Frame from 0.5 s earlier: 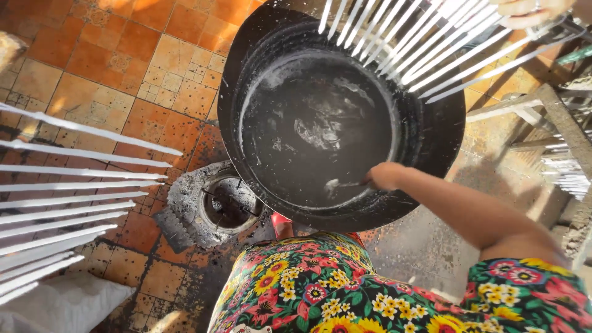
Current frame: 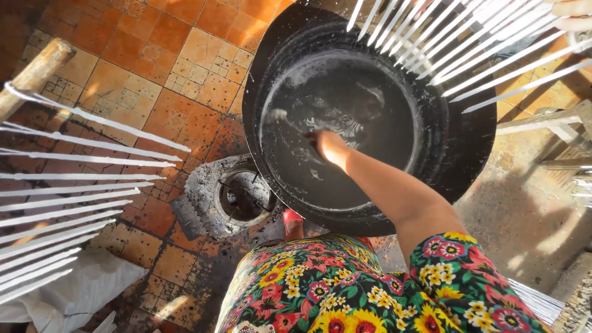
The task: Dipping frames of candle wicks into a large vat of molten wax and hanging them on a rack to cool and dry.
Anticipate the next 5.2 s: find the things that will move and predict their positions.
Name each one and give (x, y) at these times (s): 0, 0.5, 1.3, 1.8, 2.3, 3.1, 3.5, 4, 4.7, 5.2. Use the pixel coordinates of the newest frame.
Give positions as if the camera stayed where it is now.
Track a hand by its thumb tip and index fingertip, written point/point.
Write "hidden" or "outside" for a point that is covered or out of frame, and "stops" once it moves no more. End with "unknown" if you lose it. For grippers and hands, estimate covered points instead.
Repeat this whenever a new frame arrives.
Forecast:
wooden rod with hanging white wicks: hidden (58, 156) (211, 52) (301, 76) (393, 100) (400, 169) (373, 142) (352, 152) (354, 129) (354, 125)
wax-coated metal spoon: (293, 126) (331, 137) (351, 210) (423, 289) (449, 303) (495, 327) (496, 317) (469, 282) (444, 243) (432, 246)
right hand: (311, 143)/(306, 136) (357, 177)/(355, 158) (377, 273)/(367, 251) outside unknown

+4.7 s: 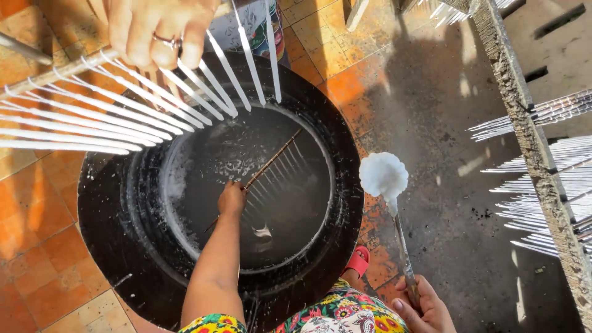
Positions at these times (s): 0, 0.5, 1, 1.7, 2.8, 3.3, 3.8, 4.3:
wooden rod with hanging white wicks: (259, 180) (257, 176) (257, 186) (258, 267) outside outside outside (241, 238)
wax-coated metal spoon: (396, 217) (394, 219) (413, 206) (540, 157) outside outside outside (496, 180)
left hand: (246, 189)/(243, 188) (245, 185)/(244, 184) (242, 196)/(241, 196) (217, 280)/(214, 268) outside outside outside (219, 246)/(214, 240)
right hand: (395, 295)/(397, 292) (390, 295)/(394, 293) (410, 284)/(403, 281) (482, 217)/(475, 228) (516, 155)/(508, 169) (530, 163)/(527, 190) (512, 199)/(476, 211) (459, 265)/(441, 253)

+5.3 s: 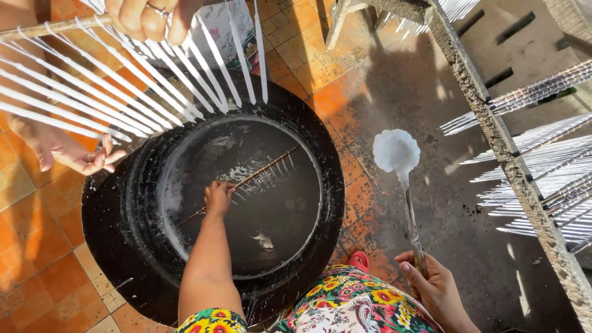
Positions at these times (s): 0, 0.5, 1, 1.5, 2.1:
wooden rod with hanging white wicks: (242, 185) (240, 200) (230, 230) (245, 264) (236, 280)
wax-coated metal spoon: (406, 190) (421, 192) (437, 209) (424, 219) (384, 207)
left hand: (234, 188)/(235, 187) (226, 204)/(230, 204) (194, 240)/(195, 232) (197, 288)/(192, 275) (195, 291)/(190, 283)
right hand: (406, 263)/(397, 264) (425, 266)/(415, 266) (452, 276)/(438, 276) (450, 274)/(438, 279) (435, 249)/(424, 252)

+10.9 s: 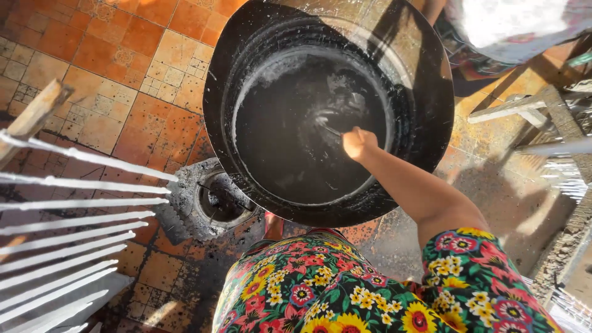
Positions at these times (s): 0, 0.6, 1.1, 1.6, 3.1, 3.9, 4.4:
wooden rod with hanging white wicks: hidden hidden (327, 52) (327, 133) (330, 34) (327, 11) (341, 38)
wax-coated metal spoon: (333, 130) (346, 132) (372, 198) (355, 203) (363, 186) (354, 181) (366, 156)
right hand: (344, 138)/(347, 141) (385, 177)/(379, 163) (394, 258)/(392, 239) (377, 264)/(375, 247) (383, 246)/(384, 229) (380, 204)/(372, 199) (386, 175)/(380, 180)

